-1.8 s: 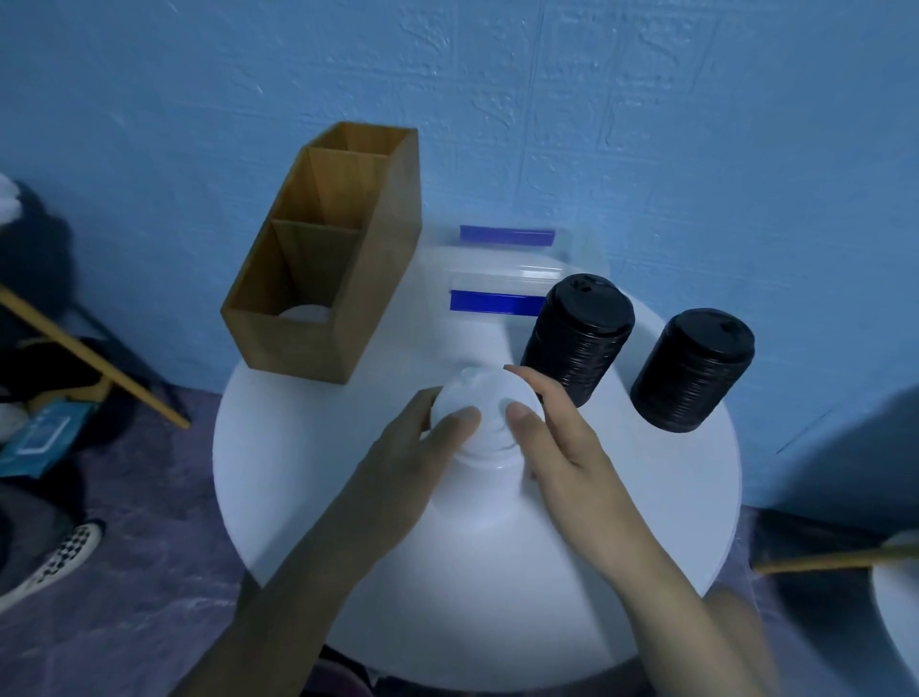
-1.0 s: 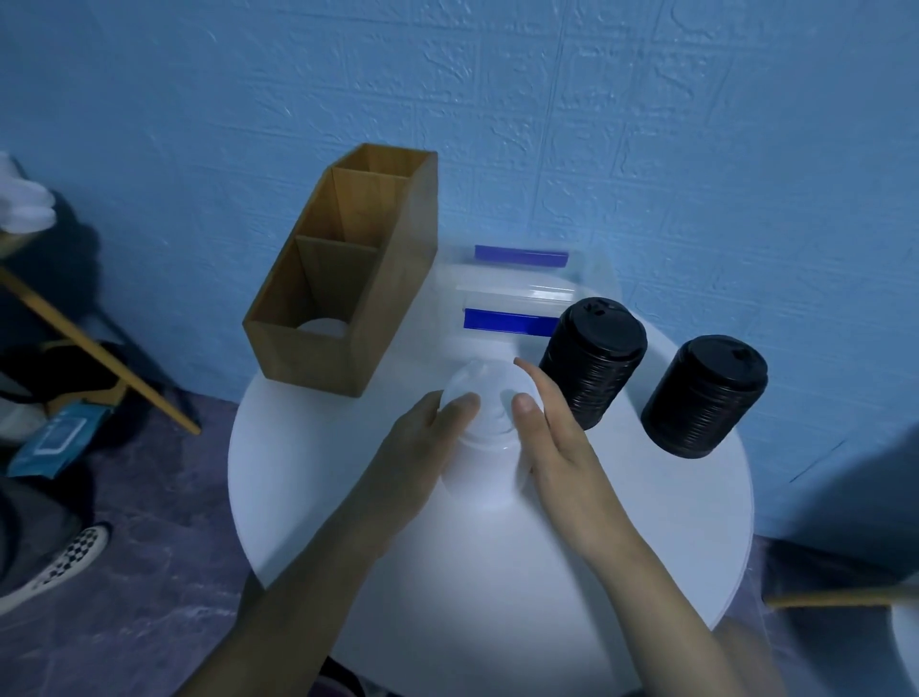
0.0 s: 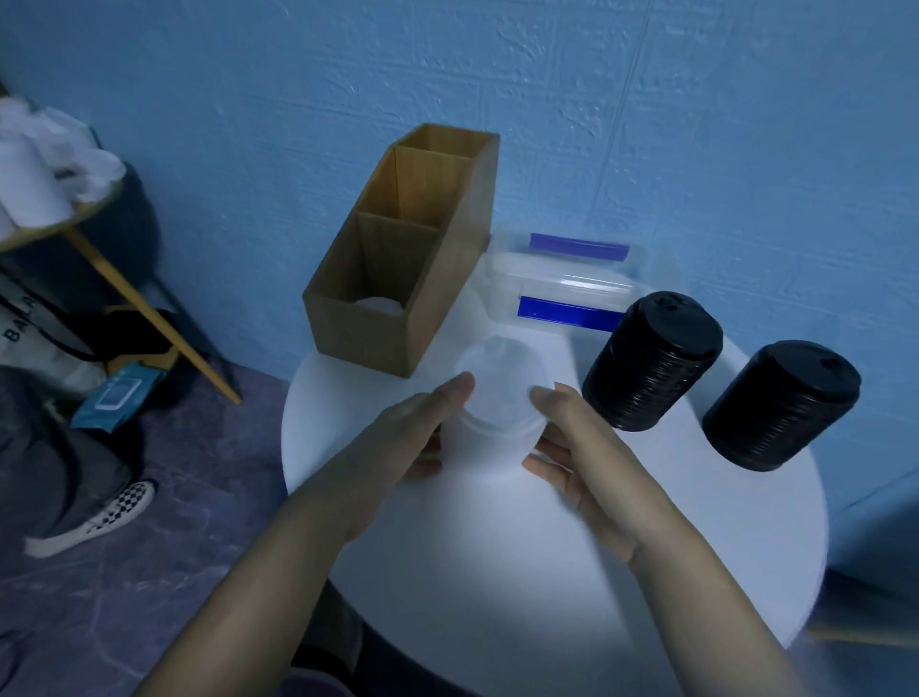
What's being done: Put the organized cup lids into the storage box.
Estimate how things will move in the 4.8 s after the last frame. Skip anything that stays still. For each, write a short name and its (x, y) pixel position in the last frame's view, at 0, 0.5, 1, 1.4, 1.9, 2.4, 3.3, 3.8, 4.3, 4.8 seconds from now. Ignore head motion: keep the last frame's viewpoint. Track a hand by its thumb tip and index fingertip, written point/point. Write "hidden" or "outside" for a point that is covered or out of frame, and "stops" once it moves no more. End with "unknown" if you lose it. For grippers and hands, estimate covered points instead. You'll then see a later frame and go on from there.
stack of white cup lids: (495, 402) (487, 368) (471, 213) (396, 98) (350, 158) (352, 190) (368, 233) (369, 226) (362, 224) (368, 241)
left hand: (469, 379)/(480, 397) (456, 354)/(465, 373) (442, 190)/(453, 244) (363, 86)/(380, 118) (334, 109)/(338, 183) (355, 126)/(347, 204) (361, 197)/(361, 230) (357, 188)/(351, 203) (349, 163)/(346, 206) (355, 215)/(345, 208)
right hand: (528, 394)/(508, 389) (511, 357)/(494, 342) (501, 183)/(479, 174) (416, 65)/(409, 80) (363, 139)/(364, 142) (355, 163)/(373, 191) (377, 223)/(399, 231) (379, 209)/(408, 218) (383, 215)/(398, 224) (385, 226)/(404, 228)

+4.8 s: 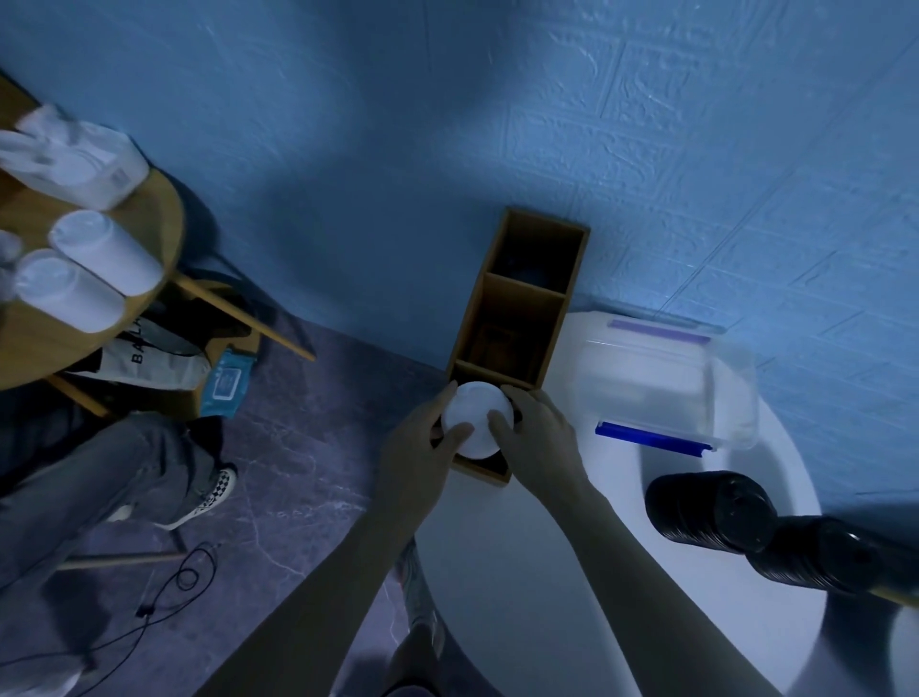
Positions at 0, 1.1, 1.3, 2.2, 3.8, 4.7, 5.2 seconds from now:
stack of black cup lids: (709, 512) (709, 512) (709, 512) (728, 515) (570, 319) (523, 305) (522, 298)
left hand: (470, 418)/(452, 381) (493, 425)/(471, 389) (521, 448)/(498, 395) (748, 518)/(725, 468) (584, 311)/(553, 299) (524, 294)/(524, 280) (521, 266)/(522, 275)
right hand: (492, 408)/(502, 385) (510, 431)/(517, 384) (548, 457)/(557, 403) (761, 536)/(766, 487) (586, 308)/(587, 301) (536, 294)/(540, 291) (535, 287)/(538, 300)

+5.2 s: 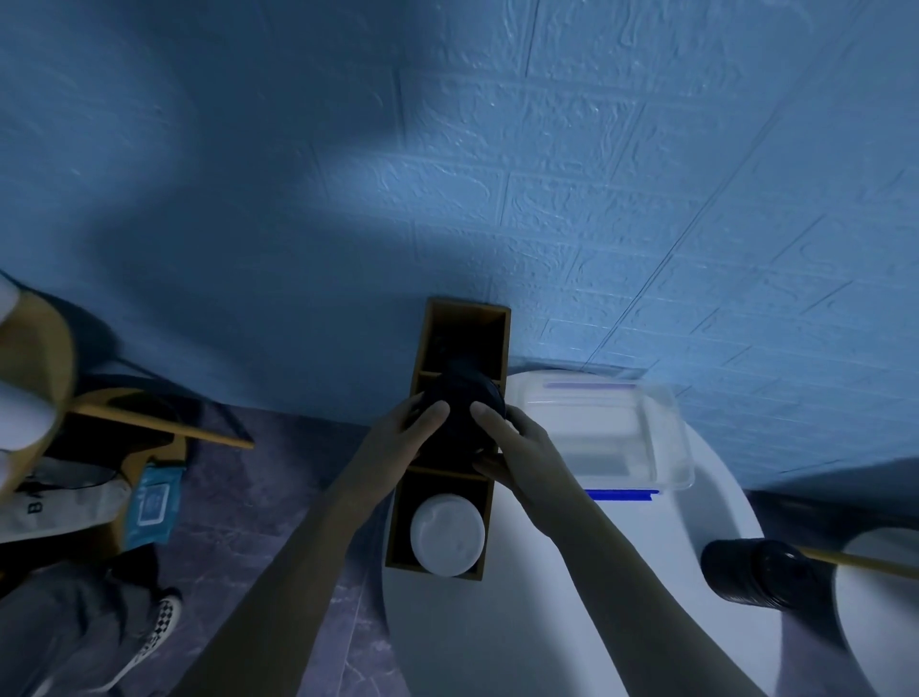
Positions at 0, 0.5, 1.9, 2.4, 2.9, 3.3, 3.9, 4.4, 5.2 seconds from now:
stack of black cup lids: (459, 408) (457, 424) (462, 316) (464, 326) (466, 327) (467, 328) stops
left hand: (453, 395)/(455, 392) (445, 423)/(443, 404) (454, 303)/(460, 320) (455, 318)/(444, 326) (454, 315)/(445, 306) (455, 326)/(442, 307) (453, 333)/(435, 294) (456, 340)/(433, 297) (512, 449)/(488, 384)
right hand: (470, 407)/(475, 404) (470, 422)/(474, 402) (466, 302)/(469, 319) (472, 311)/(483, 320) (473, 316)/(478, 306) (482, 329)/(483, 308) (479, 328)/(479, 306) (469, 340)/(487, 306) (544, 440)/(559, 385)

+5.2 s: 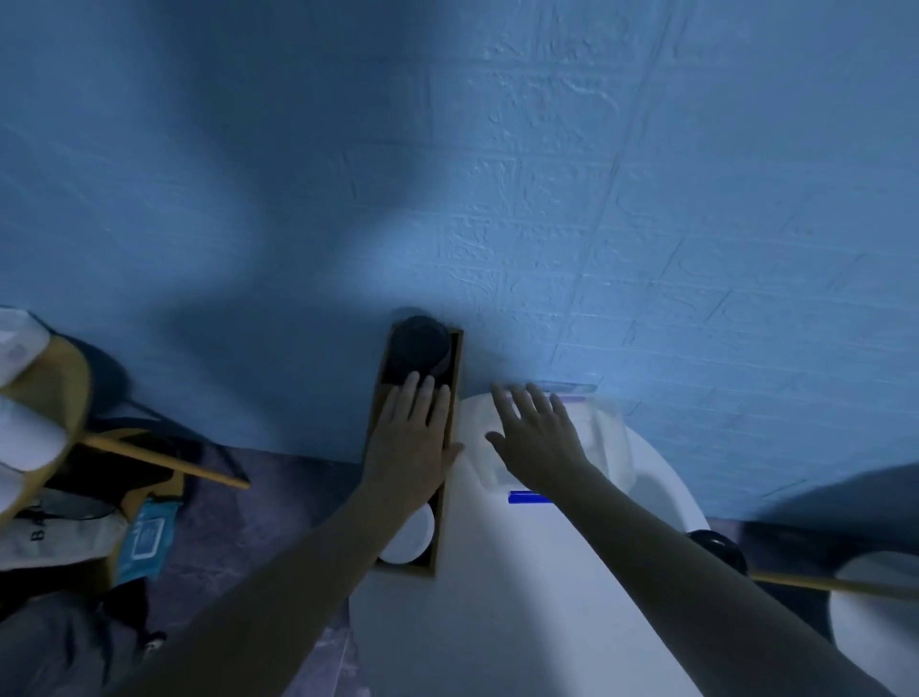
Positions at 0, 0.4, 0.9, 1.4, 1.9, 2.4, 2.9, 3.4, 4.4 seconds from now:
stack of black cup lids: (717, 552) (717, 552) (730, 578) (719, 575) (703, 572) (561, 448) (420, 410) (404, 419) (416, 435)
left hand: (458, 443)/(438, 388) (628, 506)/(598, 439) (727, 569)/(696, 522) (728, 574)/(692, 548) (708, 565)/(678, 548) (564, 441)/(551, 425) (412, 399)/(416, 389) (396, 409)/(405, 398) (406, 437)/(397, 410)
right hand: (489, 438)/(502, 390) (657, 522)/(673, 478) (740, 573)/(752, 530) (734, 584)/(724, 564) (711, 577)/(698, 560) (585, 435)/(572, 440) (433, 384)/(443, 404) (415, 390)/(421, 406) (434, 420)/(436, 422)

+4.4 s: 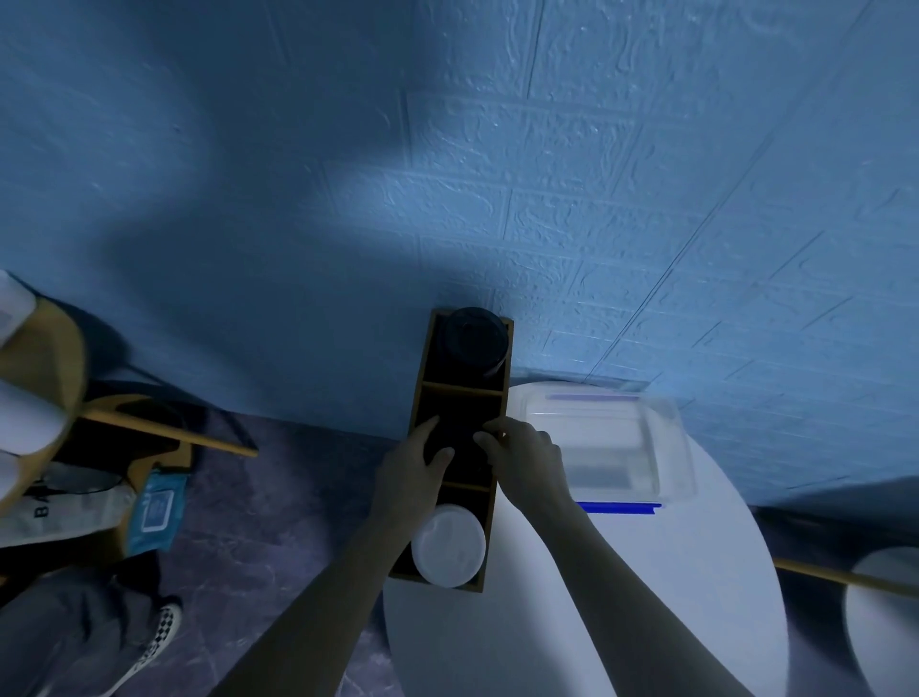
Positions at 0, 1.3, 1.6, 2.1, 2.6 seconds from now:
left hand: (448, 444)/(435, 411) (454, 463)/(436, 403) (453, 471)/(435, 407) (454, 453)/(437, 402) (454, 454)/(436, 406)

